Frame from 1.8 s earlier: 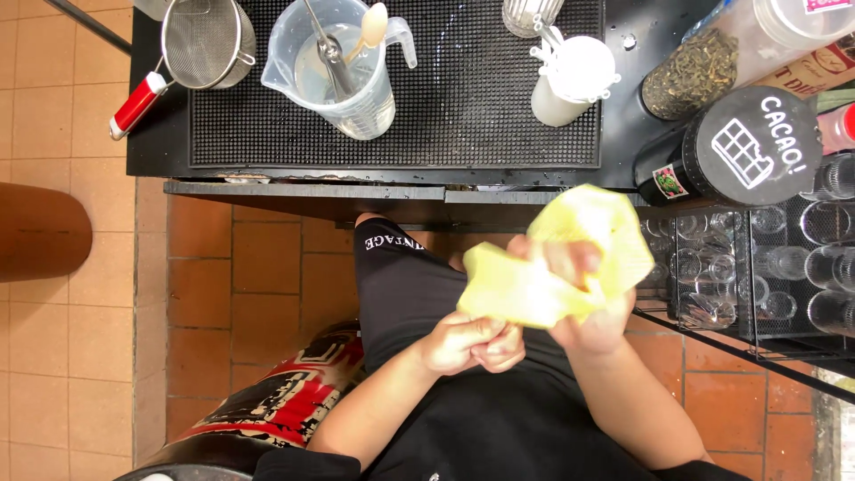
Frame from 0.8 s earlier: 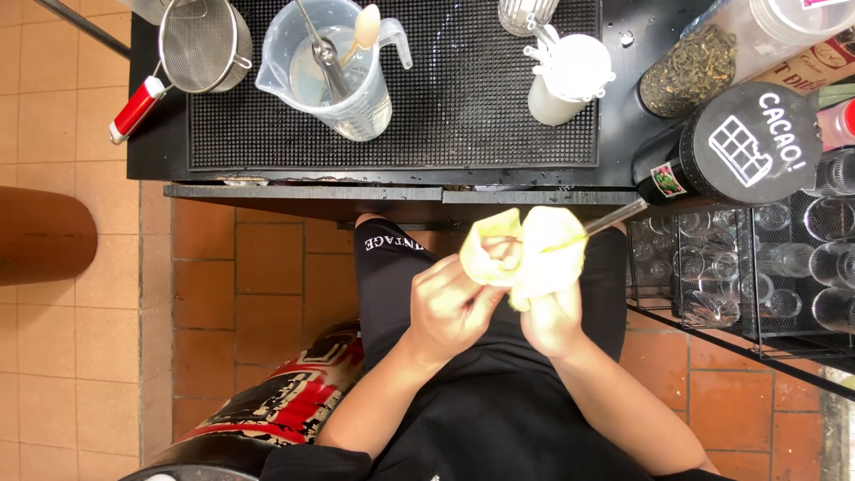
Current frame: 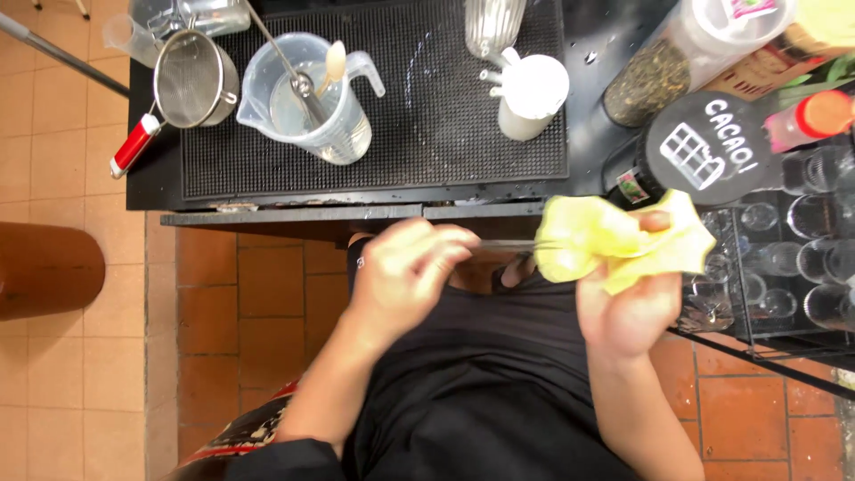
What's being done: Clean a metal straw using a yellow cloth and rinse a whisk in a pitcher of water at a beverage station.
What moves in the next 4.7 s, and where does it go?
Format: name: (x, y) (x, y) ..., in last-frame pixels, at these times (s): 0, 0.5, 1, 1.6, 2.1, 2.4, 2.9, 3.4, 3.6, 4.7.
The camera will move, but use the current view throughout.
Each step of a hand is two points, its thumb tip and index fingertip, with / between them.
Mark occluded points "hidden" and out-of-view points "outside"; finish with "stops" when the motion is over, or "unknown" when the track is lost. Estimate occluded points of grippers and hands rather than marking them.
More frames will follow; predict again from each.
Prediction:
yellow cloth: (621, 240) (601, 284) (578, 287) (564, 285) (572, 280) (566, 283) (560, 280) (555, 287) stops
thin shiny straw: (508, 244) (537, 29) (554, 33) (569, 37) (612, 35) (601, 40) (580, 50) stops
wooden spoon: (333, 67) (333, 67) (333, 67) (333, 67) (333, 67) (333, 67) (333, 67) (302, 24) (311, 33) (336, 72)
left hand: (460, 246)/(467, 241) outside (533, 46)/(529, 48) (599, 19)/(594, 4) (612, 56)/(611, 49) (628, 28)/outside (306, 109)/(316, 89) (342, 95)/(343, 86) (327, 82)/(329, 71) (249, 66)/(243, 77)
right hand: (679, 242)/(653, 235) (648, 290)/(617, 256) (614, 283)/(574, 257) (586, 285)/(551, 257) (591, 280)/(557, 256) (584, 282)/(551, 259) (593, 275)/(552, 246) (580, 281)/(540, 253) stops

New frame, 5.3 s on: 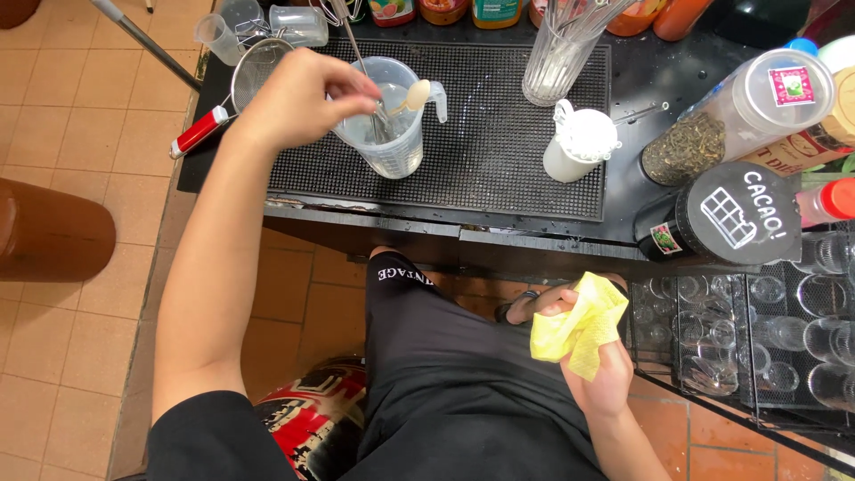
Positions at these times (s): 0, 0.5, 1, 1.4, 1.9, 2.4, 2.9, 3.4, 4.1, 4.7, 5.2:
yellow cloth: (580, 323) (577, 322) (575, 323) (573, 324) (570, 326) (564, 322) (561, 322) (554, 319) (539, 213) (510, 253) (519, 272)
thin shiny straw: (366, 103) (309, 81) (332, 106) (330, 104) (329, 101) (327, 99) (327, 100) (325, 101) (471, 197) (480, 241) (476, 264)
left hand: (373, 109)/(375, 98) (299, 67)/(305, 65) (333, 80)/(374, 57) (324, 97)/(335, 100) (343, 92)/(339, 98) (298, 93)/(305, 97) (307, 103)/(303, 100) (306, 106)/(303, 101) (490, 220)/(487, 207) (474, 241)/(473, 220) (461, 249)/(463, 246)
right hand: (602, 318)/(567, 296) (599, 318)/(564, 295) (599, 315)/(561, 298) (592, 317)/(560, 300) (591, 319)/(557, 302) (584, 315)/(549, 299) (579, 314)/(546, 301) (575, 312)/(544, 294) (531, 231)/(504, 224) (512, 264)/(505, 262) (500, 282)/(496, 274)

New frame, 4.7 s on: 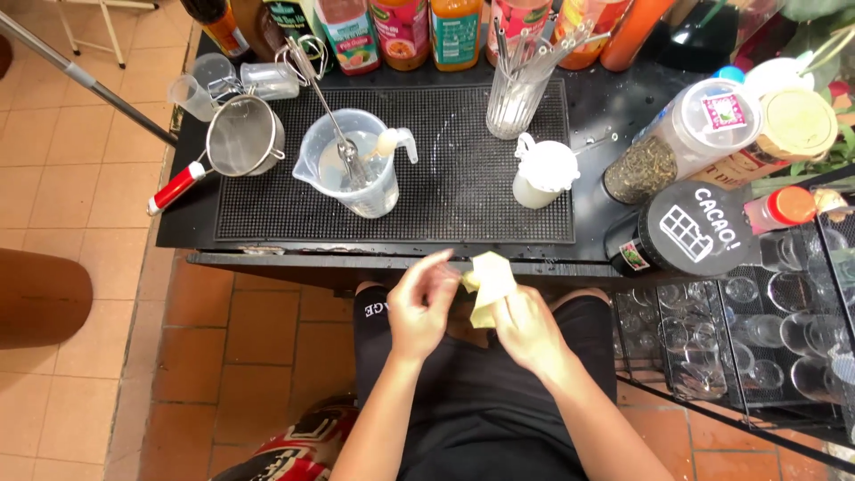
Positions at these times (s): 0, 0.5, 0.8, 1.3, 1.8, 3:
yellow cloth: (489, 285) (500, 303) (498, 325) (495, 306) (490, 327) (486, 317)
thin shiny straw: (460, 277) (458, 299) (462, 299) (463, 287) hidden (458, 297)
left hand: (453, 278)/(450, 257) (441, 287)/(443, 284) (437, 277)/(443, 266) (464, 295)/(462, 284) (473, 295)/(480, 284) (441, 281)/(441, 275)
right hand: (492, 296)/(485, 293) (483, 314)/(478, 306) (496, 327)/(485, 335) (480, 314)/(471, 309) (485, 305)/(473, 312) (480, 325)/(469, 326)

